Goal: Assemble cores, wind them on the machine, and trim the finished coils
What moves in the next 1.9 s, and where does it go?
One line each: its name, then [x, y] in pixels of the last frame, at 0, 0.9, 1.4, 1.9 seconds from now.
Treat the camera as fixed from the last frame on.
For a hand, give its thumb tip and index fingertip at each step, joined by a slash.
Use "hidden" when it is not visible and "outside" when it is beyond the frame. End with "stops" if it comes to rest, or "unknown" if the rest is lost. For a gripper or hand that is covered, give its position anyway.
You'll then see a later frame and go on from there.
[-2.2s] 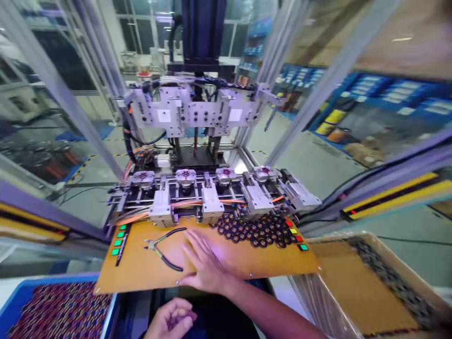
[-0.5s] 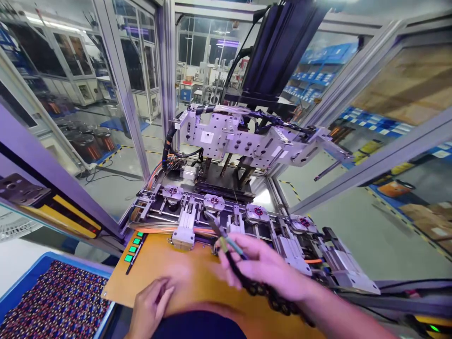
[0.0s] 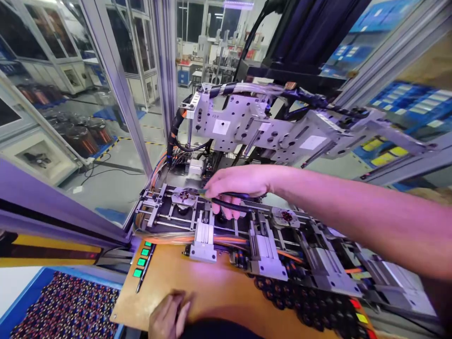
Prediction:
black-handled wire cutters: [215, 198] [202, 197] [231, 187] [271, 210]
right hand: [202, 200]/[213, 211] [187, 200]/[195, 206] [223, 196]/[231, 200] [259, 212]/[263, 220]

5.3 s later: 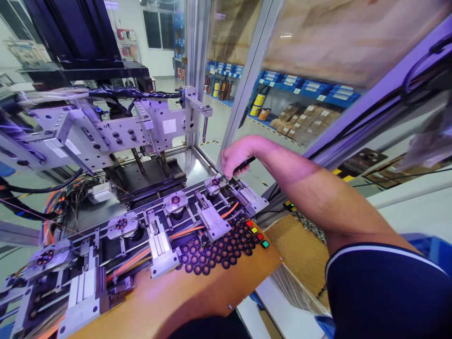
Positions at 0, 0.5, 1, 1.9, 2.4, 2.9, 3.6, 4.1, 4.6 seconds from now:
black-handled wire cutters: [235, 171] [232, 171] [208, 218] [165, 303] stops
copper-wound stator coil: [45, 257] [45, 257] [45, 257] [45, 257] [46, 262] [40, 266] outside outside outside
copper-wound stator coil: [121, 224] [121, 224] [121, 224] [121, 224] [118, 228] [118, 274] outside outside outside
right hand: [224, 185]/[232, 178] [223, 186]/[221, 181] unknown

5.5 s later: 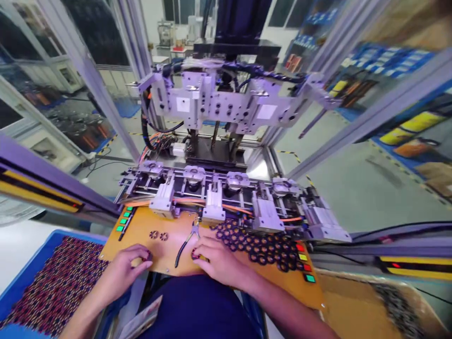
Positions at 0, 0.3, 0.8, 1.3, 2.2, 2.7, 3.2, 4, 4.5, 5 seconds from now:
copper-wound stator coil: [146, 258] [144, 246] [147, 242] [149, 238] stops
copper-wound stator coil: [198, 255] [156, 243] stops
bare black stator core: hidden hidden hidden [218, 246] [155, 246] [148, 164] stops
left hand: [152, 256]/[151, 260] [147, 253]/[150, 247] [166, 234]/[167, 227] [152, 259]/[148, 242] [155, 252]/[155, 241] [163, 244]/[165, 230] [161, 238]/[164, 232] [162, 239]/[164, 231] [162, 245]/[153, 228] [157, 245]/[153, 229]
right hand: [194, 259]/[194, 261] [162, 259]/[161, 259] [237, 267]/[231, 262] [217, 248]/[214, 250] [155, 247]/[151, 250] [149, 166]/[148, 168] [151, 169]/[152, 168] [158, 170]/[156, 173] [203, 207]/[187, 195] [237, 251]/[230, 246]

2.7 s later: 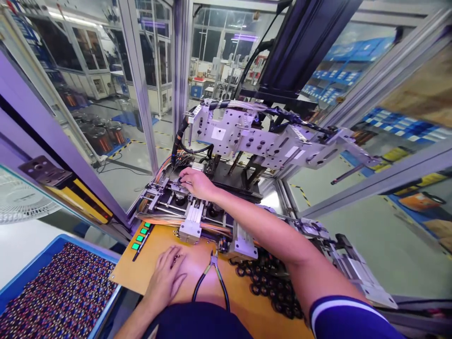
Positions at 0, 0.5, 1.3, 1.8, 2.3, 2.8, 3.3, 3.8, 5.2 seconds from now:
bare black stator core: hidden hidden hidden hidden [262, 287] [255, 322] [236, 284] [225, 193] [224, 195]
left hand: [182, 271]/[187, 255] [179, 264]/[184, 257] [180, 265]/[184, 256] [182, 272]/[177, 251] [186, 275]/[187, 256] [249, 328]/[251, 304] [212, 294]/[212, 273] [172, 261]/[166, 245] [170, 261]/[163, 247]
right hand: [182, 184]/[180, 186] [181, 186]/[181, 186] [188, 189]/[184, 192] [245, 241]/[236, 227] [265, 295]/[256, 288] outside/[258, 333] [239, 283]/[233, 286] [226, 196]/[223, 199] [264, 257]/[256, 247]

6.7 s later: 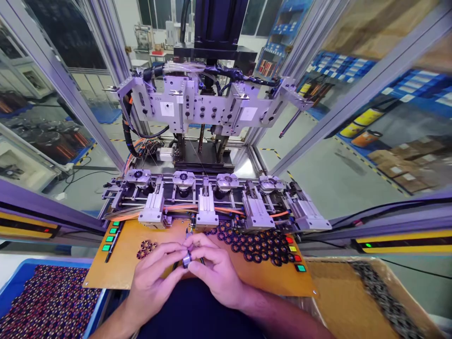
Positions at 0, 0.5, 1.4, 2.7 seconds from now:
bare black stator core: [187, 259] [231, 172] [228, 177] [230, 178]
left hand: [184, 265]/[188, 252] [146, 252]/[136, 238] [141, 248]/[132, 236] [179, 268]/[177, 253]
right hand: [189, 265]/[184, 267] [233, 175]/[229, 177] [241, 186]/[226, 183] [264, 262]/[257, 262]

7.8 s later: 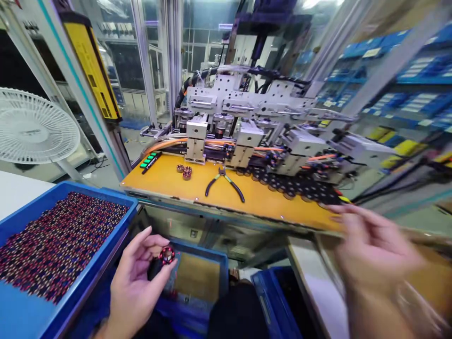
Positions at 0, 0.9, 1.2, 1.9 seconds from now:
copper-wound stator coil: [167, 255] outside outside outside
left hand: [169, 259]/[149, 229] outside outside outside

